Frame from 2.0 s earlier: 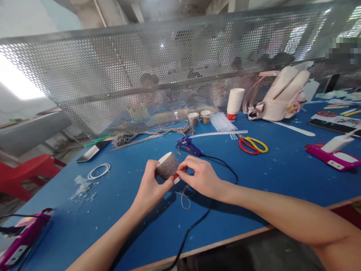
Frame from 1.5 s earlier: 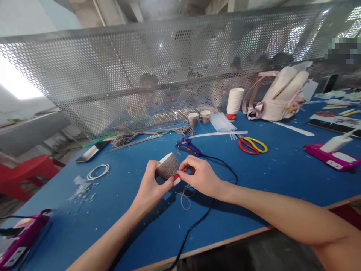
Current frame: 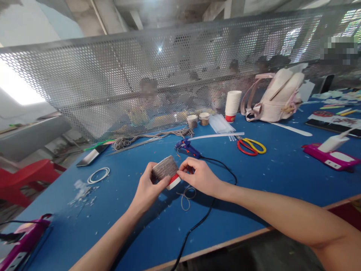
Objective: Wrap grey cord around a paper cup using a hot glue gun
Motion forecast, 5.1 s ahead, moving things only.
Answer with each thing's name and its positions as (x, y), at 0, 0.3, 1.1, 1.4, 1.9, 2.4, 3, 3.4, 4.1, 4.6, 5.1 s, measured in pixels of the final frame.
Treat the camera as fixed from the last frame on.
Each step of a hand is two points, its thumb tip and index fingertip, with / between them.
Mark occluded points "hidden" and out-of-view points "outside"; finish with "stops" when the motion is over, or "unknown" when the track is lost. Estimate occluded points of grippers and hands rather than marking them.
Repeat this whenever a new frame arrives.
left hand: (169, 175)/(162, 173) (168, 176)/(163, 171) (156, 168)/(160, 170) (153, 167)/(153, 176) (164, 176)/(163, 157) (164, 176)/(162, 159) (171, 178)/(166, 164) (170, 178)/(164, 167) (165, 175)/(156, 165) (169, 179)/(164, 168) (170, 179)/(163, 169)
right hand: (178, 172)/(181, 175) (178, 172)/(180, 175) (175, 175)/(179, 176) (172, 177)/(177, 174) (174, 170)/(176, 165) (175, 171)/(176, 164) (174, 177)/(176, 168) (174, 170)/(177, 168) (177, 177)/(177, 178) (178, 174)/(178, 177) (178, 173)/(179, 177)

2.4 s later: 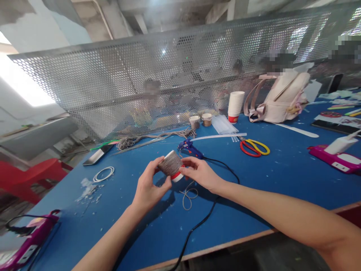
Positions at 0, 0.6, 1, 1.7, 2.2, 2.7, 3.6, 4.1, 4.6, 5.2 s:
paper cup wrapped in grey cord: (172, 166) (172, 168) (171, 169) (166, 166) (170, 171) (169, 171) (168, 172) (161, 163) (160, 161) (159, 166)
length of grey cord: (188, 195) (188, 196) (187, 195) (188, 195) (192, 192) (193, 192) (193, 192) (173, 187) (186, 200) (189, 194)
left hand: (167, 175)/(165, 159) (174, 177)/(168, 164) (172, 177)/(167, 167) (167, 174)/(159, 164) (172, 179)/(167, 168) (172, 179)/(166, 169) (171, 177)/(162, 173) (165, 171)/(154, 168) (163, 172)/(153, 165) (161, 176)/(150, 169)
right hand: (178, 170)/(178, 164) (176, 177)/(179, 168) (177, 170)/(179, 168) (180, 177)/(179, 178) (180, 174)/(180, 176) (181, 172)/(182, 177) (179, 175)/(181, 178) (178, 211)/(173, 200) (220, 182)/(211, 176) (185, 149)/(187, 147)

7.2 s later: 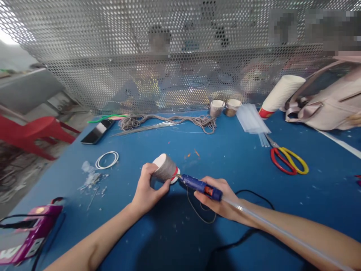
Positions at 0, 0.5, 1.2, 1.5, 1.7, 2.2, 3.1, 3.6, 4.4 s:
blue hot glue gun: (200, 186) (198, 188) (198, 187) (198, 189) (200, 186) (202, 185) (204, 182) (205, 178) (203, 147)
right hand: (196, 193)/(200, 193) (194, 196)/(199, 195) (194, 194)/(200, 196) (193, 195)/(199, 196) (195, 192)/(202, 195) (197, 191)/(205, 194) (198, 190)/(211, 192) (199, 188)/(212, 192) (198, 153)/(203, 153)

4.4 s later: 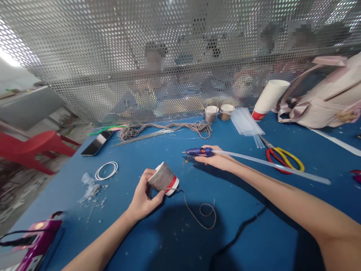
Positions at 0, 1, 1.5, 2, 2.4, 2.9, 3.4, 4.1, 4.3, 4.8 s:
paper cup wrapped in grey cord: (164, 178) (164, 177) (167, 180) (168, 182) (169, 184) (169, 184) (168, 186) (170, 172) (171, 169) (170, 172)
length of grey cord: (200, 215) (201, 218) (205, 213) (204, 211) (204, 210) (204, 208) stops
left hand: (163, 188)/(159, 183) (164, 187)/(160, 185) (169, 189)/(163, 185) (170, 192)/(165, 187) (169, 193)/(165, 188) (169, 192)/(165, 190) (157, 190)/(160, 193) (156, 178)/(157, 167) (162, 183)/(163, 165) (170, 184)/(161, 165)
right hand: (196, 159)/(201, 159) (173, 193)/(175, 176) (177, 184)/(179, 188) (179, 186)/(181, 188) (179, 186)/(181, 187) (178, 184)/(181, 187) (179, 185)/(183, 186) (176, 182)/(176, 170) (178, 180)/(178, 167) (178, 178)/(176, 170)

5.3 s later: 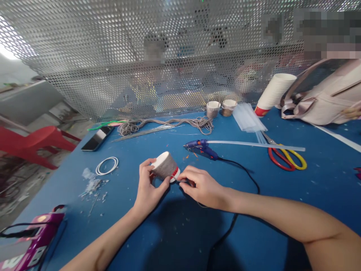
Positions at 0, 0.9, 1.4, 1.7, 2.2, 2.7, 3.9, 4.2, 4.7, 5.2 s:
blue hot glue gun: (201, 148) (197, 146) (195, 172) (192, 175) (192, 178) (195, 172) (198, 167) (199, 152) (191, 143) (193, 145)
length of grey cord: (186, 184) (197, 199) (197, 200) (198, 199) (198, 199) (198, 199) (197, 199) (198, 199) (198, 199) (202, 199)
right hand: (181, 184)/(176, 184) (197, 152)/(198, 153) (191, 179)/(194, 177) (189, 183)/(192, 180) (190, 184)/(194, 181) (191, 178)/(197, 179) (192, 174)/(200, 178) (195, 158)/(199, 167) (189, 148)/(191, 147) (206, 159)/(206, 157)

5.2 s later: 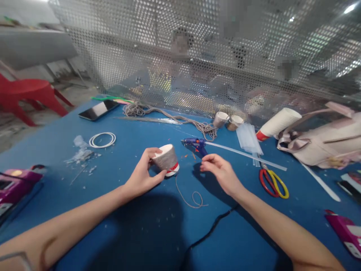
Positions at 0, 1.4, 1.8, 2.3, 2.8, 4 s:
paper cup wrapped in grey cord: (166, 160) (170, 166) (170, 167) (168, 168) (168, 168) (166, 163)
length of grey cord: (190, 199) (197, 197) stops
left hand: (165, 172)/(160, 161) (169, 173)/(164, 166) (169, 174)/(163, 167) (168, 174)/(163, 167) (159, 165)/(159, 169) (162, 172)/(160, 161)
right hand: (204, 163)/(204, 162) (180, 171)/(182, 175) (179, 170)/(183, 175) (179, 172)/(183, 176) (176, 172)/(182, 172) (175, 168)/(172, 160)

